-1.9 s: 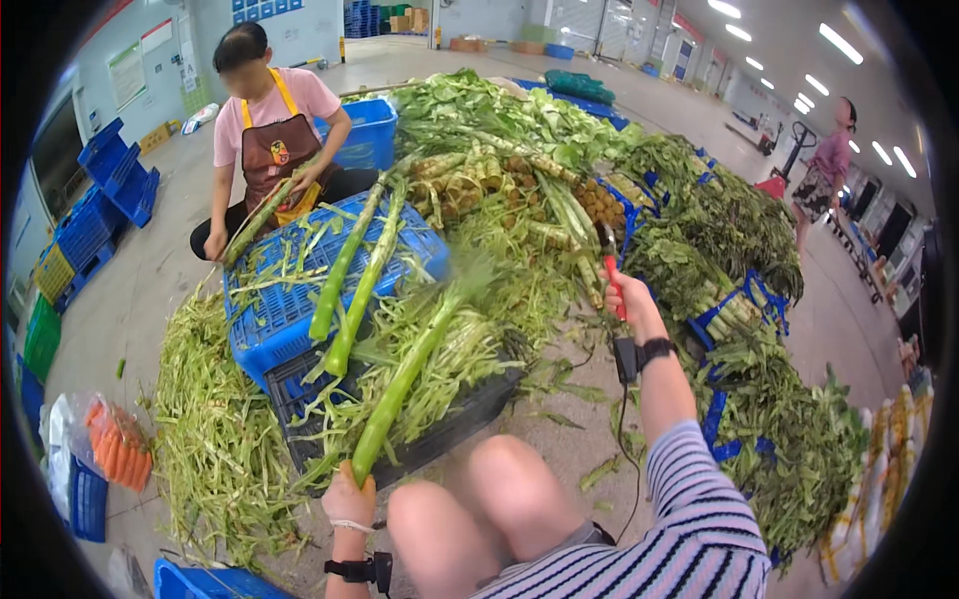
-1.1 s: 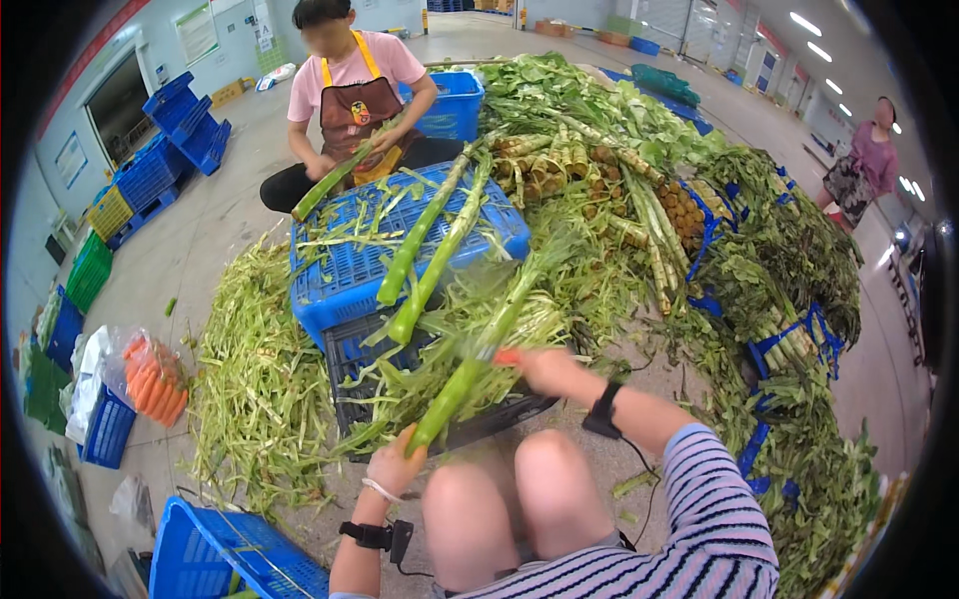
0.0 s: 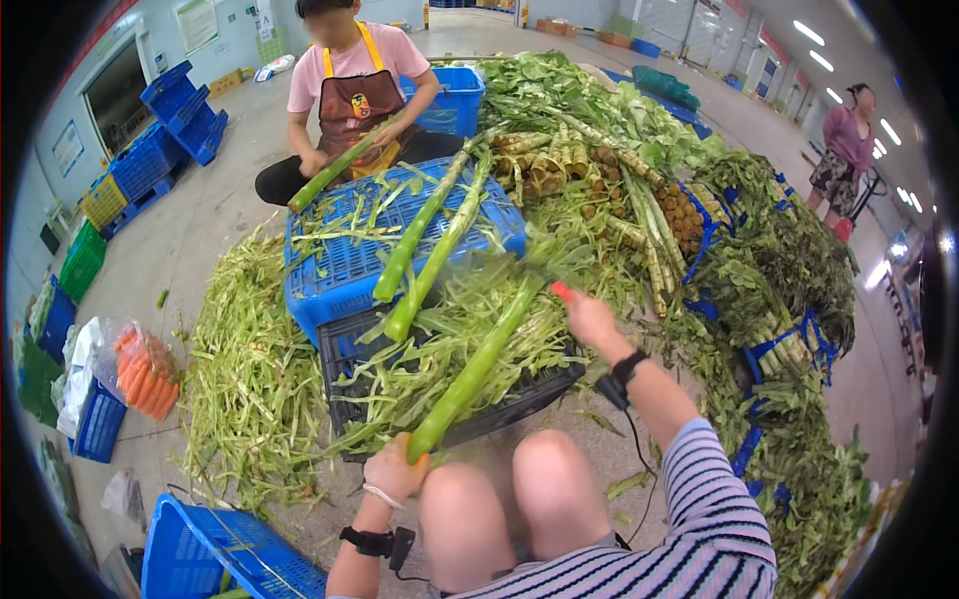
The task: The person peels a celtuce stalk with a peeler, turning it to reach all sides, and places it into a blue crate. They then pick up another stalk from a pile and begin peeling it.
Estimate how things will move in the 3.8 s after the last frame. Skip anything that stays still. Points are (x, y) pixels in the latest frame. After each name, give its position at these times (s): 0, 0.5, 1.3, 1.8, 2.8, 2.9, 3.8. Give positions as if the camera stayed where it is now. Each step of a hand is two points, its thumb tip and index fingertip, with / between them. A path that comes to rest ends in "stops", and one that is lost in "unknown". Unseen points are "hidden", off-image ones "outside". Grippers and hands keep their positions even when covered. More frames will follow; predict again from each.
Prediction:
red-handled peeler: (553, 285) (528, 307) (499, 359) (528, 314) (534, 318) (528, 325) (569, 290)
green celtuce stalk: (478, 365) (475, 371) (474, 377) (483, 371) (481, 373) (479, 377) (465, 387)
left hand: (426, 456)/(409, 437) (427, 462)/(411, 435) (433, 458)/(415, 433) (430, 460)/(413, 434) (428, 464)/(412, 436) (424, 468)/(407, 441) (386, 495)/(374, 468)
right hand: (567, 308)/(567, 307) (554, 339)/(542, 325) (535, 368)/(539, 365) (542, 343)/(545, 338) (557, 338)/(557, 332) (549, 351)/(547, 345) (577, 314)/(581, 313)

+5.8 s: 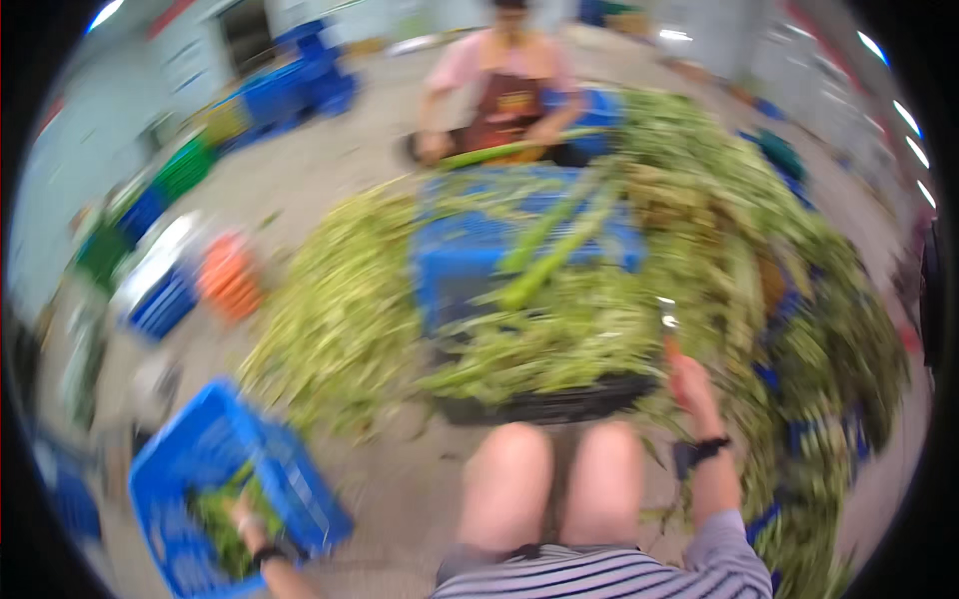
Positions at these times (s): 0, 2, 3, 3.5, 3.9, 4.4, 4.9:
red-handled peeler: (671, 338) (627, 358) (598, 370) (686, 320) (686, 318) (660, 329) (636, 341)
green celtuce stalk: (563, 246) (552, 240) (570, 366) (582, 367) (581, 367) (572, 368) (581, 364)
left hand: (244, 481)/(249, 479) (523, 306)/(506, 291) (504, 421)/(482, 404) stops
right hand: (680, 359)/(677, 368) (636, 376)/(634, 382) (618, 390)/(616, 376) (694, 341)/(694, 339) (694, 332)/(695, 333) (671, 350)/(673, 344) (652, 364)/(651, 359)

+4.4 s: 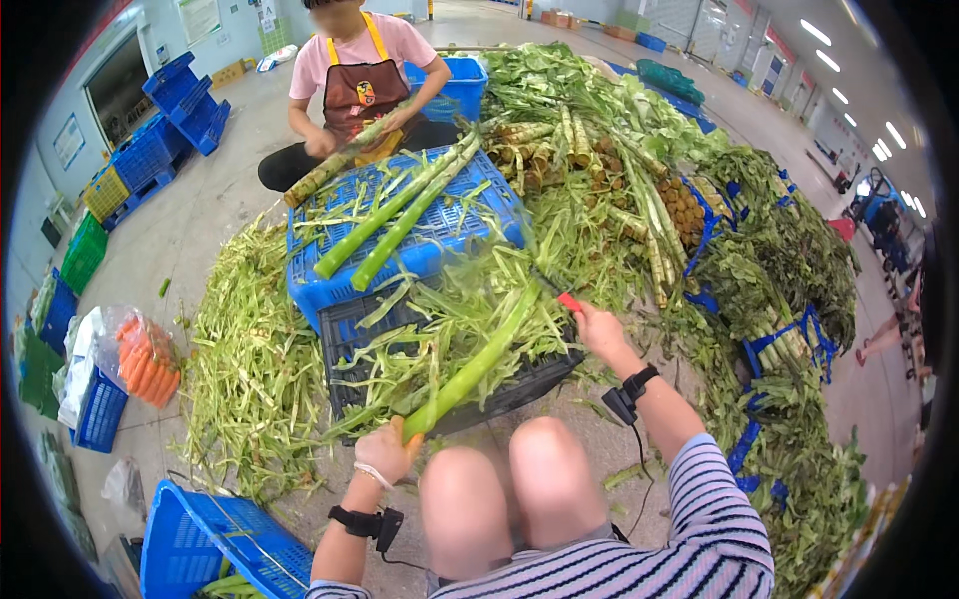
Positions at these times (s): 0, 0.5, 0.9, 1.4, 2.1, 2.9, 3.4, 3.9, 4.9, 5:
red-handled peeler: (560, 295) (536, 317) (545, 312) (602, 276) (562, 289) (496, 327) (468, 386) (520, 313) (504, 335) (583, 283)
green celtuce stalk: (482, 359) (491, 351) (494, 350) (499, 348) (465, 348) (465, 351) (474, 347) (471, 349) (476, 350) (482, 350)
left hand: (419, 440)/(397, 432) (422, 438)/(400, 425) (428, 435)/(404, 428) (433, 435)/(409, 422) (406, 443)/(386, 430) (421, 447)/(408, 429) (422, 445)/(407, 413) (422, 447)/(407, 414) (426, 443)/(406, 430) (431, 436)/(412, 421)
right hand: (579, 315)/(580, 307) (561, 336)/(559, 330) (569, 334)/(564, 325) (609, 300)/(611, 300) (580, 307)/(580, 302) (535, 347)/(519, 334) (507, 387)/(484, 376) (549, 333)/(540, 324) (537, 354)/(530, 345) (599, 306)/(599, 301)

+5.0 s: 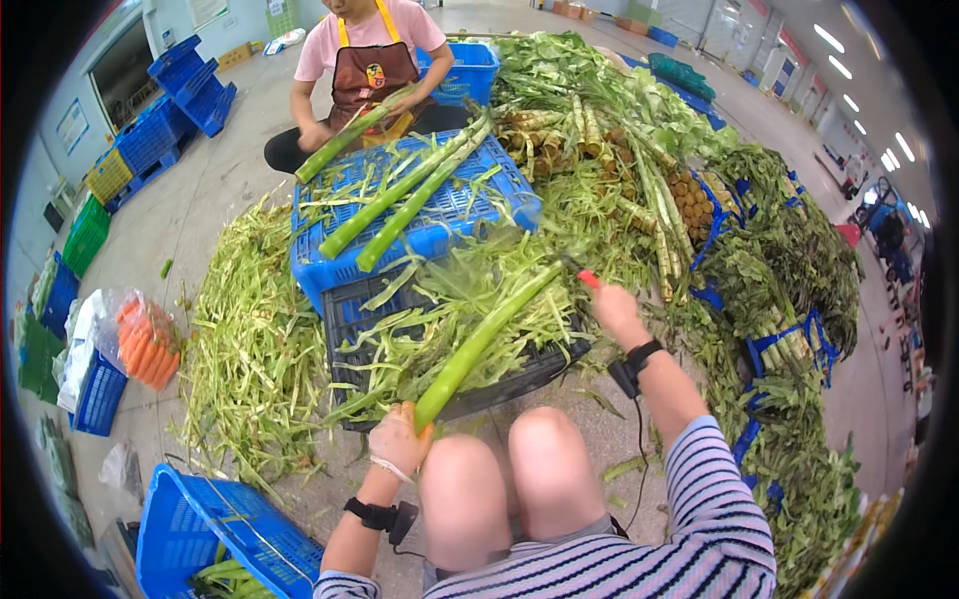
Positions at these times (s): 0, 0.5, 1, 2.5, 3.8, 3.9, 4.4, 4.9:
red-handled peeler: (581, 274) (565, 279) (544, 291) (490, 352) (582, 269) (594, 268) (601, 280) (592, 297)
green celtuce stalk: (479, 338) (475, 342) (472, 339) (461, 361) (472, 334) (438, 338) (192, 568) hidden
left hand: (427, 425)/(408, 410) (426, 427)/(407, 408) (425, 428)/(404, 410) (377, 447)/(380, 416) (424, 429)/(412, 416) (393, 439)/(383, 422) (239, 575)/(235, 575) (213, 474)/(190, 469)
right hand: (598, 297)/(598, 292) (578, 300)/(578, 299) (565, 310)/(565, 305) (531, 354)/(516, 343) (592, 292)/(593, 284) (602, 292)/(603, 282) (606, 301)/(605, 295) (600, 314)/(599, 309)

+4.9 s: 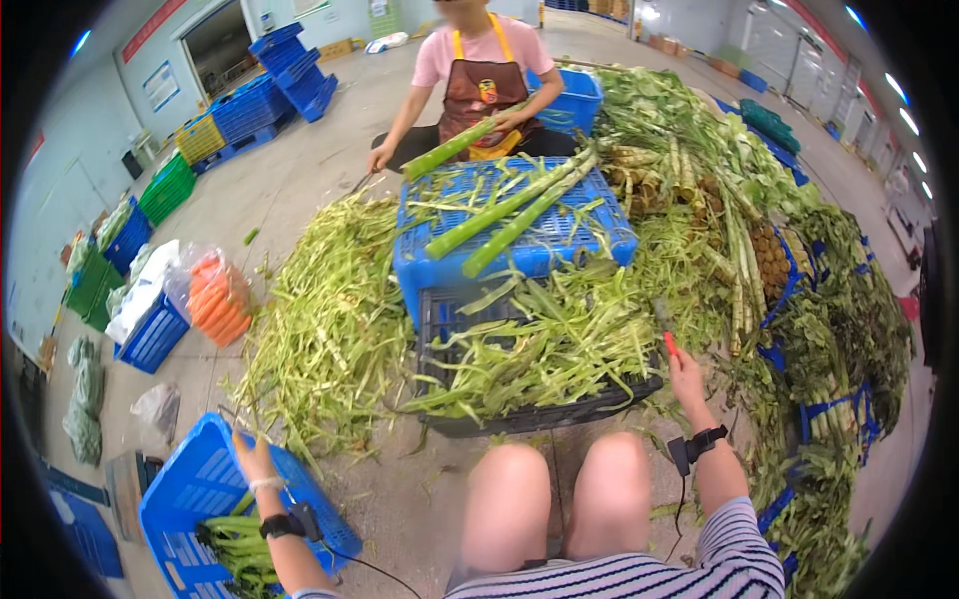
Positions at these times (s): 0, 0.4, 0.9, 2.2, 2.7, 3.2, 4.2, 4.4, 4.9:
red-handled peeler: (668, 338) (623, 360) (633, 353) (566, 340) (584, 342) (666, 293) (563, 364) (628, 323) (663, 301)
green celtuce stalk: (529, 214) (529, 214) (534, 292) (539, 362) (545, 366) (562, 359) (548, 369) (558, 364) (559, 360)
left hand: (258, 436)/(235, 426) (459, 288)/(446, 262) (462, 392)/(453, 368) (473, 453)/(453, 438) (468, 451)/(449, 433) (473, 446)/(456, 432) (476, 450)/(459, 434) (485, 445)/(465, 430) (487, 437)/(466, 426)
right hand: (673, 356)/(672, 351) (637, 382)/(641, 366) (644, 374)/(646, 359) (602, 354)/(598, 340) (615, 353)/(610, 347) (660, 317)/(657, 312) (589, 381)/(590, 374) (637, 346)/(637, 340) (661, 327)/(660, 326)

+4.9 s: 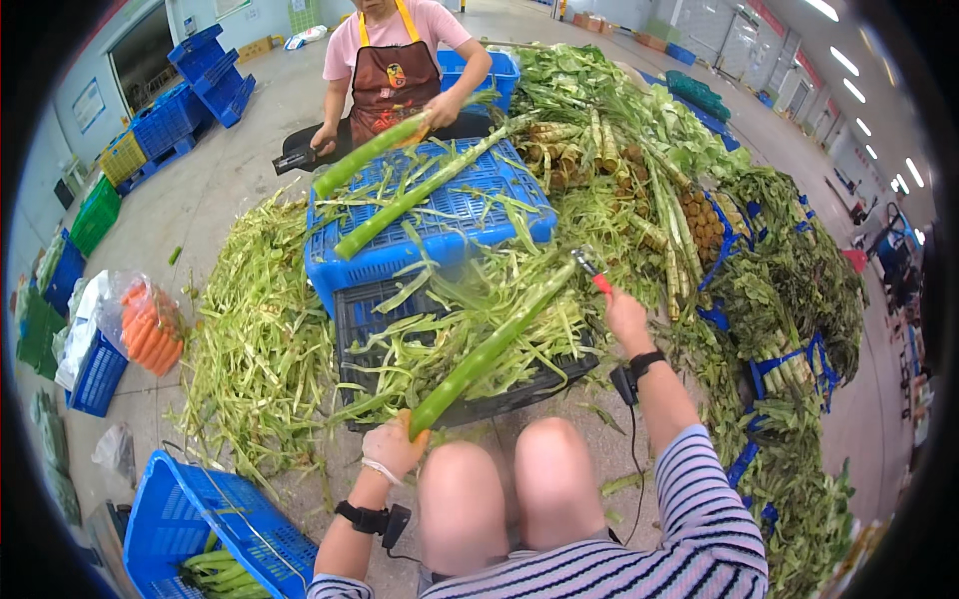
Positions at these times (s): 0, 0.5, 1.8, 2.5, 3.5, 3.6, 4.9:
red-handled peeler: (595, 276) (527, 303) (592, 287) (520, 340) (599, 287) (623, 286) (562, 293)
green celtuce stalk: (489, 349) (487, 351) (498, 345) (493, 355) (498, 354) (505, 350) (479, 371)
left hand: (427, 434)/(405, 426) (427, 441)/(407, 430) (426, 429)/(412, 414) (426, 443)/(408, 425) (421, 445)/(414, 411) (422, 445)/(416, 411) (408, 466)/(398, 437)
right hand: (596, 302)/(595, 301) (552, 326)/(550, 324) (590, 320)/(586, 313) (562, 350)/(560, 343) (600, 327)/(599, 323) (627, 305)/(628, 306) (580, 310)/(586, 311)

